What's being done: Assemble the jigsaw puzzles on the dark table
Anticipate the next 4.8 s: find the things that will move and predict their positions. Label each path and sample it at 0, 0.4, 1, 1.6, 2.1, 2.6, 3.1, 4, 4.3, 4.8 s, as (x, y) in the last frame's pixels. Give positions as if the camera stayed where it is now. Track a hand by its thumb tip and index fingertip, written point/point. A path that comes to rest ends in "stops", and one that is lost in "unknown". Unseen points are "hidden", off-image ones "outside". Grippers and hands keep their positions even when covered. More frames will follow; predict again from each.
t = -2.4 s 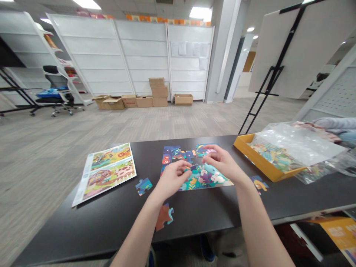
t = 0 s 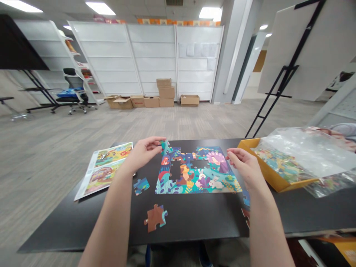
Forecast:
teal puzzle piece: (166, 148) (164, 157) (166, 158) (177, 168) (174, 171) (176, 165) (189, 156) (196, 143) (204, 158) (183, 139)
left hand: (163, 148)/(165, 141) (159, 158)/(161, 149) (163, 157)/(163, 154) (173, 168)/(174, 167) (171, 171)/(173, 170) (173, 165)/(174, 164) (185, 158)/(182, 153) (190, 143)/(190, 134) (199, 157)/(202, 152) (184, 142)/(178, 141)
right hand: (227, 153)/(227, 153) (217, 154)/(218, 155) (212, 156)/(212, 157) (211, 157)/(211, 157) (210, 158)/(210, 159) (212, 157)/(212, 158) (218, 155)/(217, 155) (223, 159)/(222, 160) stops

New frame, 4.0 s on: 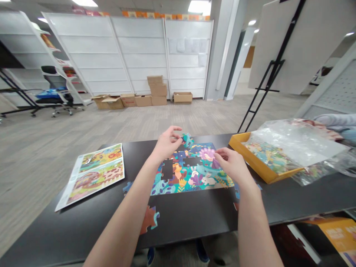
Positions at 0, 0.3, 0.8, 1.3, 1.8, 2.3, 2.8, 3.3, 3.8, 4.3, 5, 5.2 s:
teal puzzle piece: (187, 140) (196, 155) (174, 137) (192, 153) (193, 153) (187, 148) (196, 155) (195, 158) (196, 158) (168, 139) (178, 142) (181, 139)
left hand: (181, 141)/(181, 131) (191, 154)/(194, 149) (175, 140)/(169, 139) (188, 154)/(186, 152) (187, 157)/(187, 155) (184, 151)/(182, 149) (191, 155)/(194, 155) (191, 156)/(193, 155) (192, 158)/(193, 154) (170, 136)/(165, 136) (181, 139)/(179, 137) (183, 137)/(180, 135)

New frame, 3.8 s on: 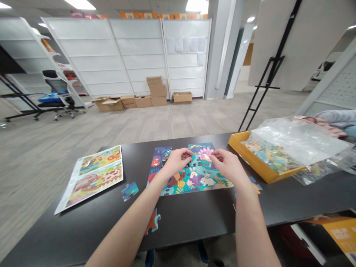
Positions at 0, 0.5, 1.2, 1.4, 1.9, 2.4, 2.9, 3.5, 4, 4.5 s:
teal puzzle piece: (195, 159) (165, 141) (176, 143) (179, 140) (175, 143) (172, 139) (175, 142) (173, 146) (180, 151) (174, 149)
left hand: (191, 159)/(192, 155) (167, 137)/(163, 137) (179, 140)/(177, 137) (181, 138)/(178, 135) (173, 144)/(174, 139) (170, 141)/(172, 135) (173, 142)/(170, 142) (173, 143)/(173, 142) (179, 148)/(181, 146) (172, 145)/(173, 145)
right hand: (211, 156)/(210, 158) (211, 156)/(211, 158) (212, 156)/(211, 158) (213, 156)/(211, 158) (207, 157)/(207, 159) (204, 159)/(204, 161) (204, 158)/(204, 161) (204, 159)/(205, 161) (226, 152)/(225, 152) (223, 151)/(223, 151)

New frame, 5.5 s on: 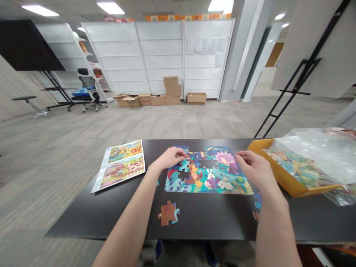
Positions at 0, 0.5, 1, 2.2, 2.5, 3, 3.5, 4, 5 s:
teal puzzle piece: (184, 165) (184, 171) (162, 164) hidden hidden hidden hidden (155, 165) (155, 165)
brown puzzle piece with green corner: (256, 216) (256, 216) (256, 216) (256, 216) (256, 216) (266, 218) (188, 158) (185, 164) (185, 162)
left hand: (185, 158)/(186, 159) (185, 165)/(186, 165) (164, 158)/(166, 158) (173, 185)/(170, 185) (173, 184)/(170, 183) unknown
right hand: (236, 157)/(235, 158) (234, 158)/(233, 159) (240, 158)/(239, 158) (267, 206)/(279, 210) (260, 221)/(274, 216) (260, 221)/(270, 214) (188, 158)/(191, 155) (186, 162)/(186, 160) (190, 167)/(189, 165)

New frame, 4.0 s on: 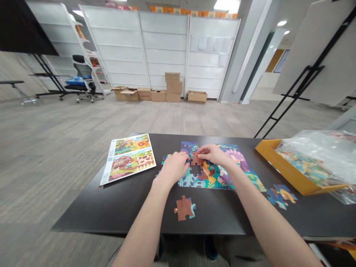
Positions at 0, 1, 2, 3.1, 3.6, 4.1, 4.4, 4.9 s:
brown puzzle piece with blue edge: (185, 208) (185, 208) (185, 208) (185, 208) (185, 208) (187, 207) (188, 204) (174, 156)
brown puzzle piece with green corner: (196, 159) (196, 157) (197, 156) (197, 155) (198, 154) (208, 144) (212, 142) (230, 148)
left hand: (187, 164)/(189, 162) (193, 163)/(190, 161) (192, 162)/(194, 157) (191, 163)/(194, 156) (187, 170)/(189, 167) (181, 219)/(184, 199) (184, 207)/(189, 196) (176, 158)/(175, 150)
right hand: (197, 158)/(197, 156) (201, 163)/(200, 161) (198, 161)/(196, 156) (198, 162)/(198, 157) (200, 159)/(202, 153) (206, 149)/(211, 146) (212, 146)/(216, 142) (229, 154)/(233, 149)

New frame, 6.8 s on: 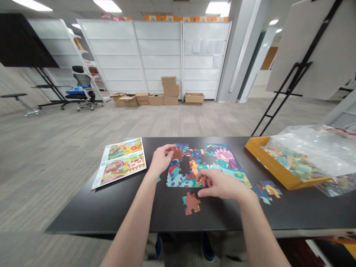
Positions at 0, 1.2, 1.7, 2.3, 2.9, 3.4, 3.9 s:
brown puzzle piece with blue edge: (177, 154) (186, 158) stops
left hand: (173, 152)/(177, 148) (181, 163)/(184, 160) stops
right hand: (200, 196)/(198, 185) (199, 189)/(199, 184) (199, 189)/(198, 184) (198, 190)/(198, 184) (200, 206)/(192, 189) (201, 215)/(190, 191) (200, 216)/(194, 196)

